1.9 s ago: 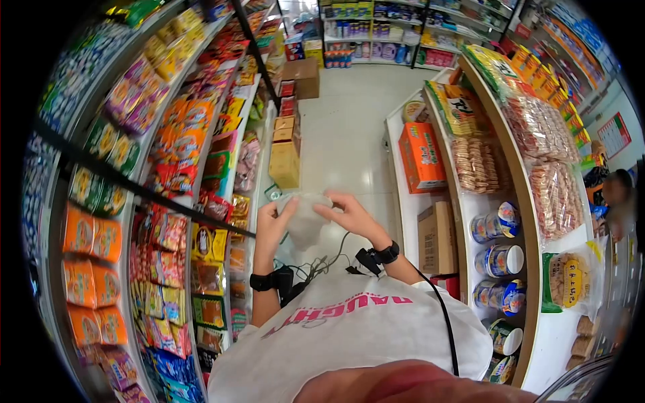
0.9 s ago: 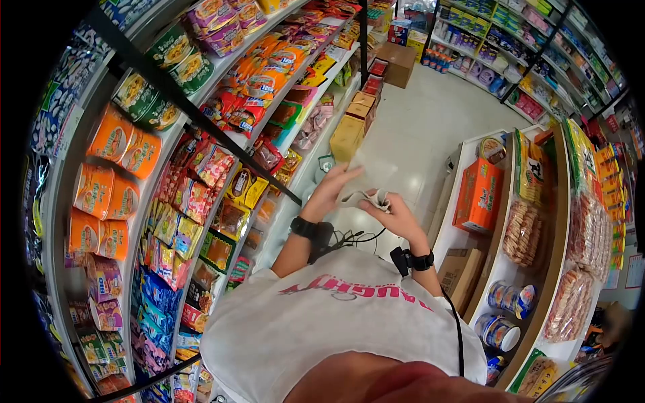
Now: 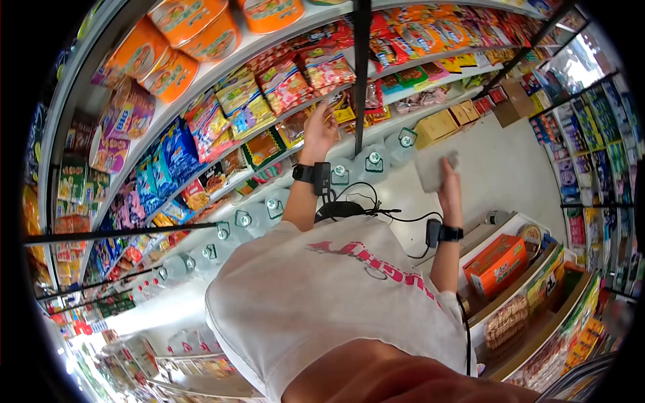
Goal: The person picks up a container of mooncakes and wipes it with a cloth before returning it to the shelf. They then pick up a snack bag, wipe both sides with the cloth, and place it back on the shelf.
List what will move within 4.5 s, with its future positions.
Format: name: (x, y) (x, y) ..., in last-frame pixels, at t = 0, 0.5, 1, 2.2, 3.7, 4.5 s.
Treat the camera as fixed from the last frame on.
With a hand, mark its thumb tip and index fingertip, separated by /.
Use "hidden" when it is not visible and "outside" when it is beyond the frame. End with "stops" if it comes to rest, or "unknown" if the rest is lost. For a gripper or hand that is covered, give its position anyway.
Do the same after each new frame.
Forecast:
grey cleaning cloth: (434, 167) (350, 109) (360, 106) (463, 170) (520, 241) (507, 241)
red cartoon snack bag: (329, 69) (329, 69) (331, 66) (448, 157) (485, 244) (500, 205)
left hand: (325, 103)/(328, 102) (318, 88)/(325, 89) (323, 86)/(329, 87) (454, 166)/(464, 151) (511, 240)/(508, 241) (519, 173)/(522, 190)
right hand: (445, 159)/(440, 154) (356, 97)/(350, 97) (370, 95)/(364, 94) (457, 175)/(477, 160) (517, 243)/(526, 231) (504, 232)/(501, 225)

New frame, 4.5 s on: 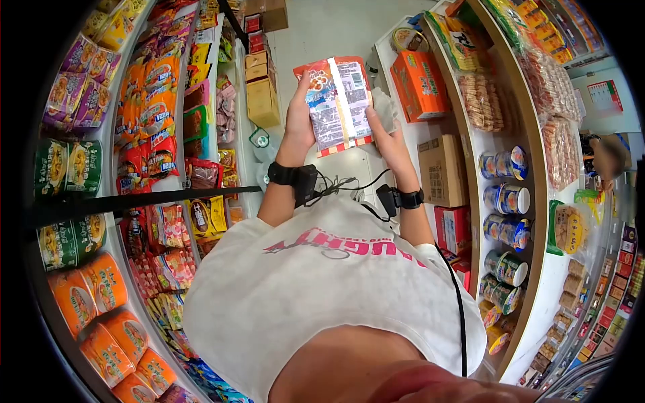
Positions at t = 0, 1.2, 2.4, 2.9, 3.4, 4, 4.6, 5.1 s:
grey cleaning cloth: (384, 109) (400, 102) (373, 99) (400, 115) (441, 135) (522, 187) (568, 205) (563, 169)
red cartoon snack bag: (338, 105) (381, 72) (367, 84) (371, 92) (411, 112) (508, 165) (572, 178) (574, 164)
left hand: (305, 72)/(330, 70) (380, 76)/(370, 54) (349, 75)/(364, 73) (351, 73)/(365, 72) (398, 119)/(399, 113) (499, 161)/(499, 155) (566, 174)/(564, 170) (556, 158)/(558, 147)
right hand: (370, 111)/(363, 107) (382, 110)/(388, 89) (372, 108)/(378, 85) (397, 103)/(389, 106) (435, 132)/(431, 129) (525, 182)/(519, 176) (565, 201)/(571, 202) (558, 174)/(571, 169)

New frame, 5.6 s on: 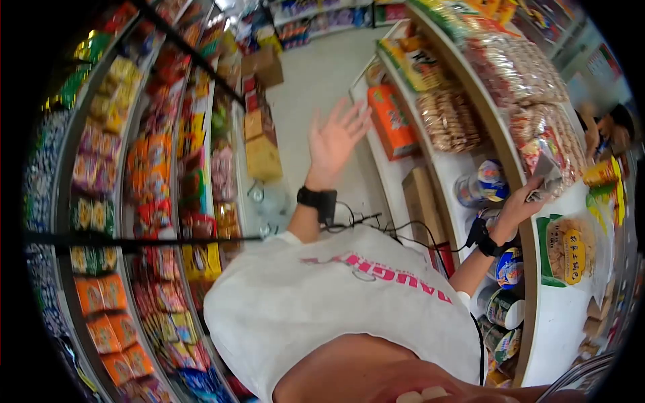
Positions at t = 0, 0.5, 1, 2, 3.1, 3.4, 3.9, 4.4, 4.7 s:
grey cleaning cloth: (544, 176) (348, 188) (287, 180) (187, 256) (175, 249) (186, 240) (184, 233) (194, 215) (201, 201)
red cartoon snack bag: (166, 260) (166, 260) (166, 260) (166, 260) (175, 266) (176, 260) (190, 235) (225, 230) (236, 220)
left hand: (328, 111)/(353, 102) (241, 188)/(248, 187) (202, 262)/(206, 256) (173, 278)/(174, 273) (167, 278)/(172, 270) (171, 270)/(171, 263) (178, 240)/(178, 232) (215, 219)/(211, 205) (206, 208)/(215, 195)
right hand: (534, 175)/(547, 173) (353, 176)/(348, 174) (283, 168)/(281, 169) (178, 249)/(180, 252) (171, 257)/(172, 251) (179, 238)/(182, 230) (184, 240)/(179, 220) (195, 219)/(189, 205) (206, 209)/(200, 191)

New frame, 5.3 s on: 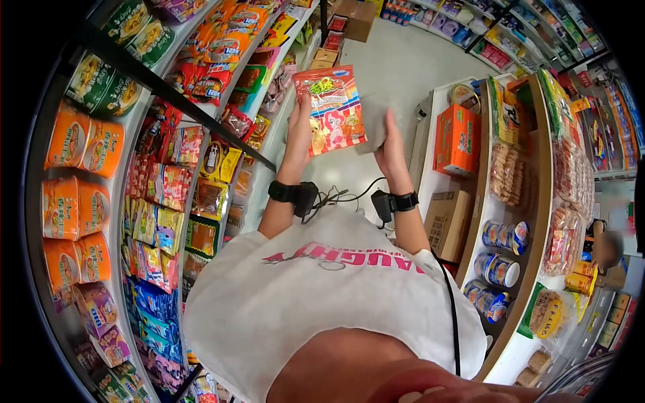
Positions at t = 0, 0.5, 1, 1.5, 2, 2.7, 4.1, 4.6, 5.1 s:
grey cleaning cloth: (376, 123) (397, 122) (416, 134) (429, 132) (440, 139) (435, 138) (508, 221) (515, 203) (514, 207)
red cartoon snack bag: (331, 109) (360, 126) (394, 125) (413, 151) (410, 146) (379, 129) (506, 192) (515, 185) (509, 174)
left hand: (302, 94)/(316, 91) (351, 116)/(349, 107) (392, 123)/(376, 93) (419, 131)/(418, 125) (412, 121)/(415, 125) (368, 101)/(383, 106) (510, 178)/(505, 163) (521, 181)/(517, 183) (507, 174)/(506, 171)
right hand: (387, 113)/(372, 110) (385, 117)/(379, 118) (398, 132)/(398, 122) (423, 136)/(431, 114) (444, 128)/(433, 127) (435, 138)/(438, 132) (502, 219)/(503, 213) (510, 200)/(522, 202) (509, 194)/(507, 195)

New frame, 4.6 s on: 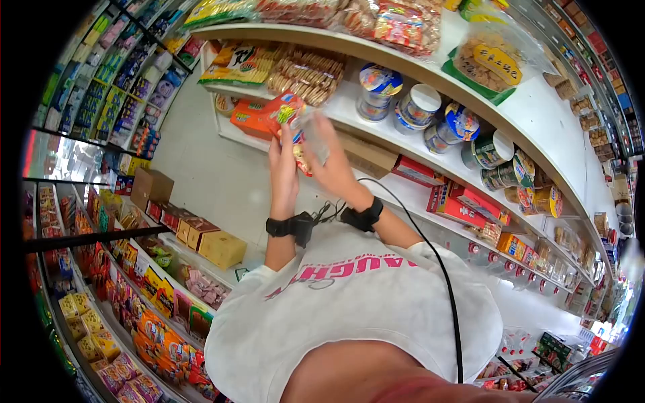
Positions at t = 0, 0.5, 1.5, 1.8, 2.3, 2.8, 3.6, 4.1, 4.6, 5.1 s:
grey cleaning cloth: (313, 136) (322, 130) (433, 30) (404, 29) (416, 25) (212, 210) (255, 372) (250, 375) (253, 374) (249, 371)
red cartoon snack bag: (292, 129) (282, 131) (406, 16) (406, 13) (390, 23) stops
red cartoon snack bag: (251, 391) (251, 391) (251, 391) (251, 391) (251, 391) (251, 391) (251, 391) (251, 391) (253, 390) (263, 381)
left hand: (282, 128)/(291, 121) (276, 145)/(276, 133) (399, 28)/(385, 12) (388, 29)/(380, 15) (222, 96)/(243, 70) (223, 355)/(220, 347) (278, 400)/(272, 395) (264, 391)/(261, 386) (265, 391)/(264, 385) (268, 397)/(262, 389)
right hand: (308, 146)/(315, 120) (303, 141)/(306, 136) (423, 42)/(437, 21) (410, 46)/(417, 16) (399, 37)/(411, 26) (211, 201)/(206, 201) (247, 375)/(249, 374) (246, 379)/(249, 379) (242, 378)/(246, 377) (251, 380)/(248, 374)

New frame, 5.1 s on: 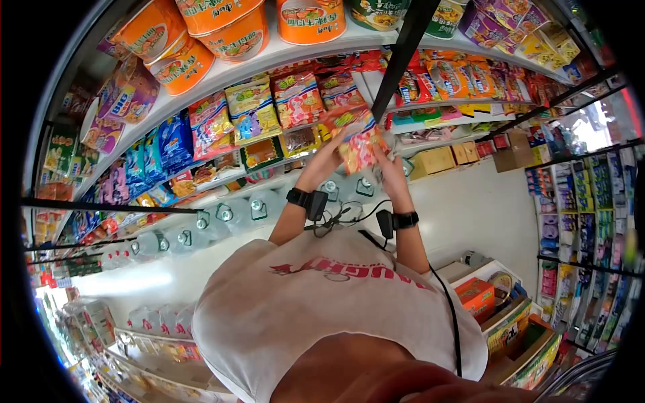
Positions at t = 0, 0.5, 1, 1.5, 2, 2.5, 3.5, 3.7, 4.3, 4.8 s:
grey cleaning cloth: (384, 153) (405, 209) (429, 201) (437, 247) (397, 242) (448, 265) (494, 293) (492, 296) (460, 255) (471, 251)
red cartoon snack bag: (354, 137) (360, 178) (388, 223) (406, 237) (387, 217) (423, 244) (465, 293) (466, 279) (451, 201) (483, 214)
left hand: (341, 132)/(351, 130) (351, 166)/(355, 156) (391, 228)/(403, 211) (417, 228)/(424, 219) (381, 202)/(404, 204) (420, 228)/(423, 213) (476, 299)/(481, 287) (478, 278)/(481, 269) (452, 178)/(458, 178) (466, 205)/(464, 187)
right hand: (377, 145)/(378, 139) (406, 202)/(408, 197) (419, 204)/(424, 194) (434, 249)/(446, 234) (389, 255)/(401, 233) (438, 270)/(440, 256) (490, 296)/(491, 281) (498, 290)/(492, 275) (477, 252)/(472, 241) (459, 247)/(479, 239)

